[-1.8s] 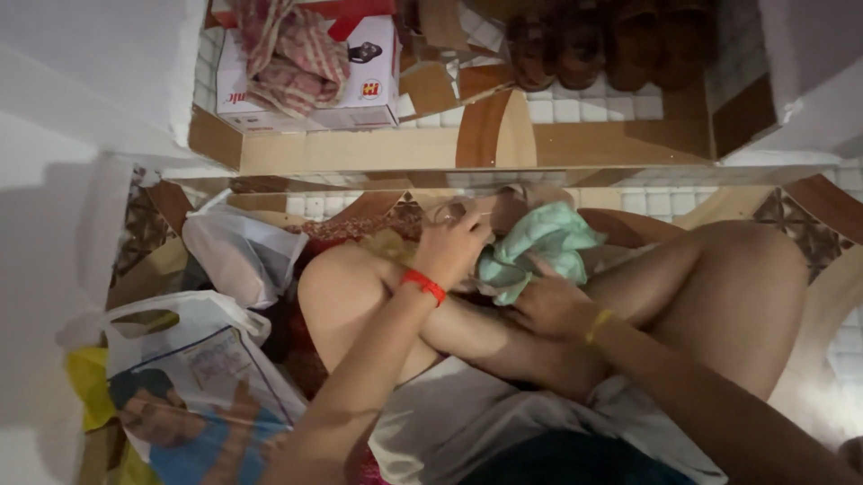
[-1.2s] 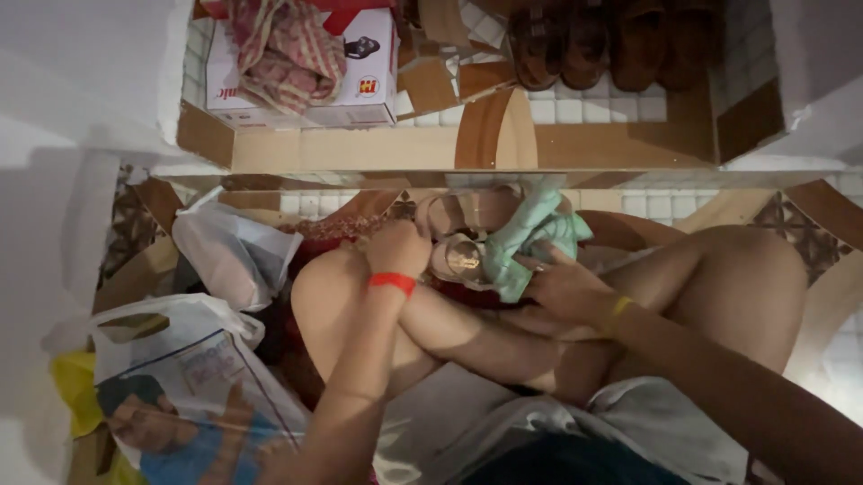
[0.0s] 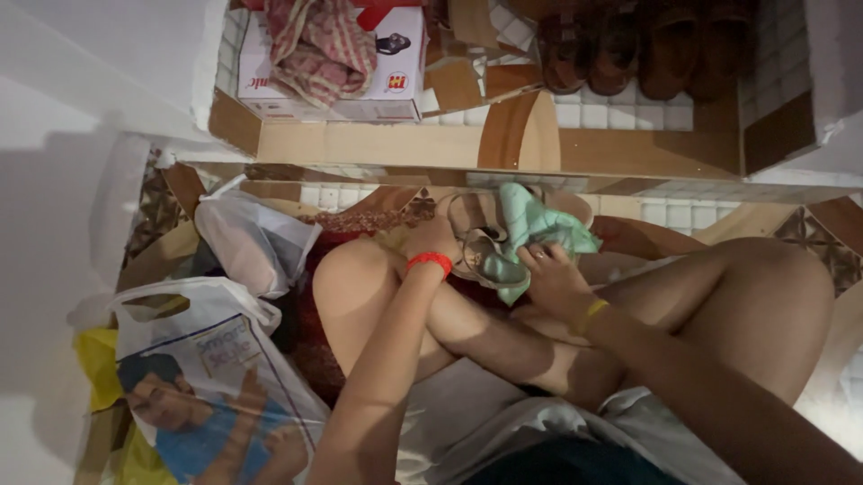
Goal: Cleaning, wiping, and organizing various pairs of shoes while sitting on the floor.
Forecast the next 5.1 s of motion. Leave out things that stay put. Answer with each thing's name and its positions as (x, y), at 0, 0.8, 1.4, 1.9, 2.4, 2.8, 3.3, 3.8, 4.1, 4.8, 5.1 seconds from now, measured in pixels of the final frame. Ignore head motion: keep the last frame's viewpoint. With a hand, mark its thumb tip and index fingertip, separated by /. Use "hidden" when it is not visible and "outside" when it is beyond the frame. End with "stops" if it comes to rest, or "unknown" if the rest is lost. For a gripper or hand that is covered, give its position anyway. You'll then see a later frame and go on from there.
mint green cloth: (537, 234) (536, 233) (534, 235) (533, 239) (537, 238) (558, 261) (567, 211) (690, 240) (650, 251) (829, 255) (805, 247)
beige cross-strap sandal: (496, 263) (494, 260) (489, 261) (486, 261) (490, 262) (495, 258) (518, 257) (518, 257) (518, 257) (544, 265) (629, 252)
left hand: (451, 243)/(443, 233) (449, 231)/(445, 205) (437, 237)/(436, 234) (435, 242)/(435, 243) (442, 227)/(438, 232) (443, 217)/(437, 224) (656, 204)/(614, 158) (741, 294)/(739, 251) (613, 212)/(615, 187) (525, 231)/(535, 243) (514, 207)/(577, 230)
right hand: (520, 311)/(534, 274) (520, 302)/(519, 274) (498, 284)/(505, 281) (512, 291)/(515, 290) (513, 303)/(508, 286) (599, 287)/(586, 273) (678, 228)/(615, 209) (756, 288)/(738, 236) (728, 255)/(704, 241) outside outside

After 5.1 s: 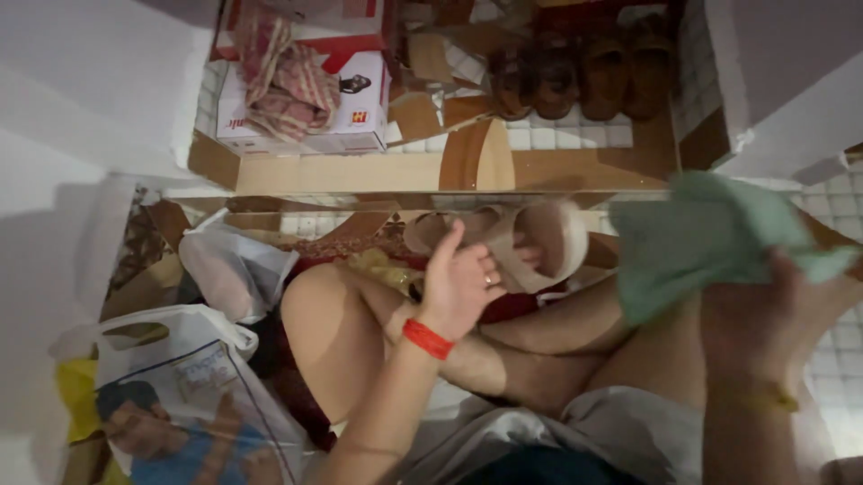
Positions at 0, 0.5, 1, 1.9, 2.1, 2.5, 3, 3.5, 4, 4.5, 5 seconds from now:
mint green cloth: (701, 242) (579, 216) (621, 204) (557, 214) (543, 218) (538, 228) (532, 213) (535, 241) (543, 252) (525, 238) (540, 241)
beige cross-strap sandal: (526, 248) (627, 231) (585, 291) (536, 261) (523, 253) (506, 245) (516, 236) (501, 239) (521, 244) (522, 237) (522, 229)
left hand: (458, 222)/(519, 240) (590, 240)/(600, 237) (509, 308)/(516, 288) (530, 311)/(527, 228) (524, 313)/(518, 214) (540, 275)/(531, 213) (539, 278)/(522, 209) (533, 273)/(522, 204) (528, 273)/(525, 208) (530, 262)/(522, 209) (536, 255)/(527, 197)
right hand: (786, 255)/(779, 215) (662, 244)/(661, 223) (650, 259)/(638, 218) (564, 258)/(563, 238) (558, 257)/(555, 247) (538, 269)/(527, 250) (536, 183)/(538, 190) (551, 235)/(553, 229) (546, 222)/(546, 220) (531, 231)/(540, 234) (548, 206)/(558, 220)

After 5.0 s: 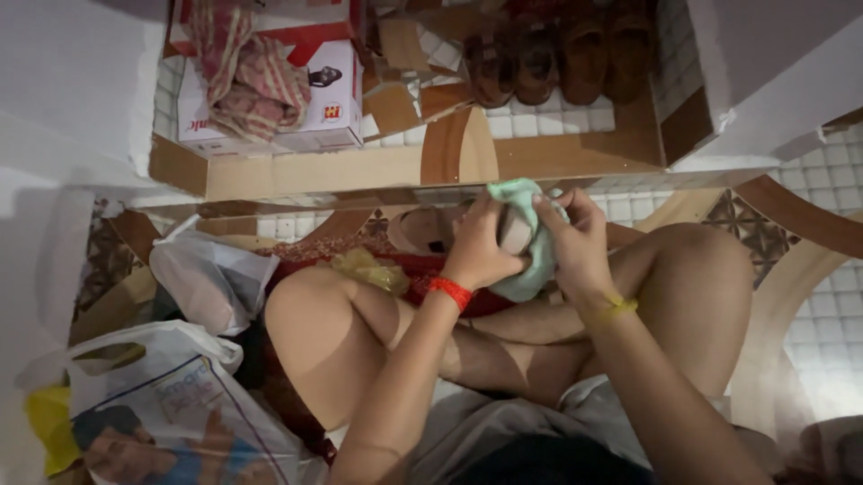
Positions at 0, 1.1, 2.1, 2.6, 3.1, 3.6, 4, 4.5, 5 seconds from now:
mint green cloth: (531, 237) (524, 234) (540, 246) (533, 234) (575, 244) (651, 254) (550, 268) (551, 258) (557, 233)
beige cross-strap sandal: (514, 233) (507, 238) (519, 229) (513, 231) (455, 270) (460, 280) (475, 289) (483, 290) (539, 307)
left hand: (527, 252)/(515, 192) (525, 254)/(513, 194) (531, 262)/(512, 192) (530, 250)/(518, 194) (426, 244)/(442, 223) (423, 244)/(436, 251) (456, 260)/(465, 270) (469, 251)/(491, 264) (508, 256)/(542, 271)
right hand: (537, 201)/(548, 215) (532, 214)/(531, 207) (548, 201)/(548, 209) (545, 209)/(537, 204) (641, 229)/(620, 219) (714, 228)/(692, 209) (495, 306)/(504, 288) (524, 290)/(524, 304) (571, 282)/(560, 282)

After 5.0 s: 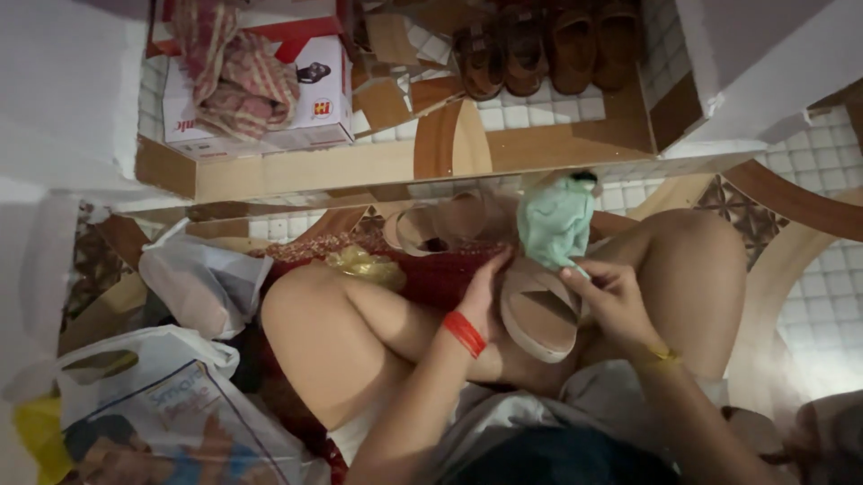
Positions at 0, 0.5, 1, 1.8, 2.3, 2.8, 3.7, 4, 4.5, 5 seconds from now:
mint green cloth: (556, 222) (653, 219) (446, 244) (412, 265) (432, 251) (438, 244) (433, 242) (415, 245) (435, 241) (438, 245)
beige cross-strap sandal: (539, 296) (428, 196) (401, 196) (401, 188) (373, 188) (379, 182) (374, 179) (339, 185) (372, 180) (386, 180)
left hand: (507, 247)/(541, 261) (389, 193)/(419, 192) (356, 199)/(402, 187) (361, 204)/(394, 197) (342, 207)/(374, 193) (351, 211)/(381, 196) (351, 214)/(377, 198) (321, 214)/(355, 191) (342, 207)/(375, 193) (354, 209)/(382, 197)
right hand: (571, 270)/(560, 270) (784, 228)/(761, 217) (444, 305)/(444, 279) (384, 329)/(397, 259) (382, 312)/(404, 264) (354, 261)/(384, 269) (363, 259)/(372, 247) (367, 292)/(391, 262) (373, 269)/(397, 271) (373, 272)/(403, 272)

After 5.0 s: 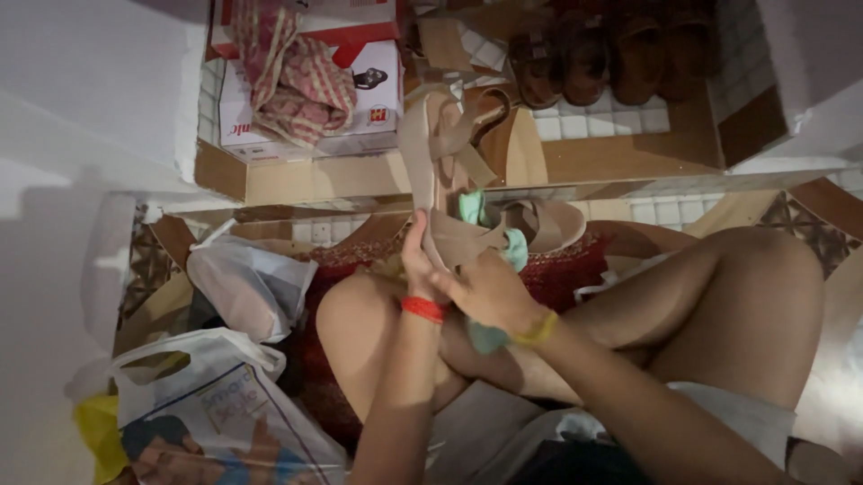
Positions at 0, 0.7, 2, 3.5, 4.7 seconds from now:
mint green cloth: (502, 251) (564, 315) (572, 289) (494, 275) (506, 299)
beige cross-strap sandal: (448, 182) (460, 205) (469, 197) (443, 183) (467, 185)
left hand: (415, 211)/(442, 199) (415, 206)/(465, 194) (430, 207)/(459, 197) (419, 221)/(436, 206) (503, 227)/(413, 188)
right hand: (436, 276)/(462, 277) (603, 302)/(588, 302) (600, 297)/(587, 287) (463, 281)/(486, 262) (499, 287)/(512, 255)

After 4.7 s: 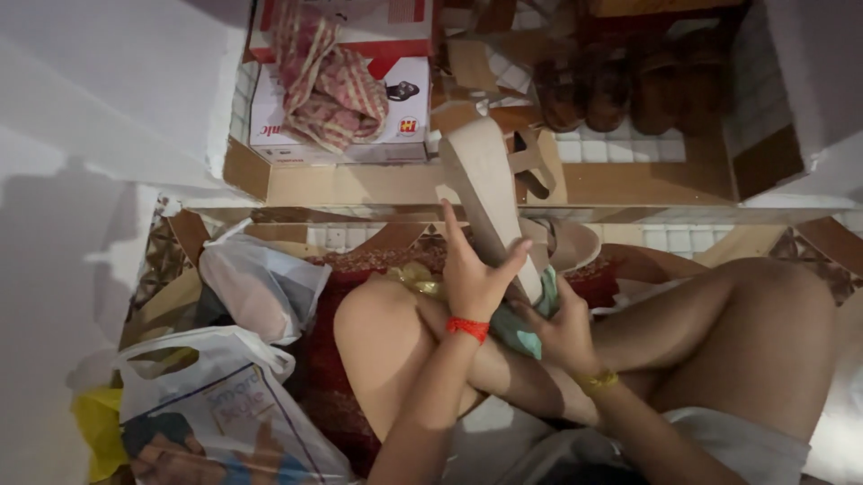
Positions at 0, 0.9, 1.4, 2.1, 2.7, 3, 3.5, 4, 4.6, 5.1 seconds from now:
mint green cloth: (523, 317) (550, 333) (565, 241) (562, 220) (554, 189) (550, 187) (568, 301) (505, 312) (500, 228) (517, 201)
beige cross-strap sandal: (494, 202) (524, 239) (509, 242) (532, 244) (521, 240) (523, 249) (450, 241) (460, 228) (479, 153) (485, 123)
left hand: (528, 245)/(441, 201) (468, 218)/(466, 195) (491, 236)/(481, 205) (535, 252)/(503, 195) (539, 255)/(489, 185) (533, 254)/(490, 189) (443, 227)/(473, 208) (436, 230)/(459, 208) (428, 220)/(442, 214) (436, 219)/(431, 209)
right hand: (517, 305)/(531, 274) (562, 312)/(553, 285) (573, 289)/(569, 259) (550, 262)/(544, 236) (537, 231)/(551, 201) (542, 235)/(553, 209) (613, 311)/(591, 315) (487, 353)/(490, 320) (488, 254)/(470, 232) (517, 236)/(510, 237)

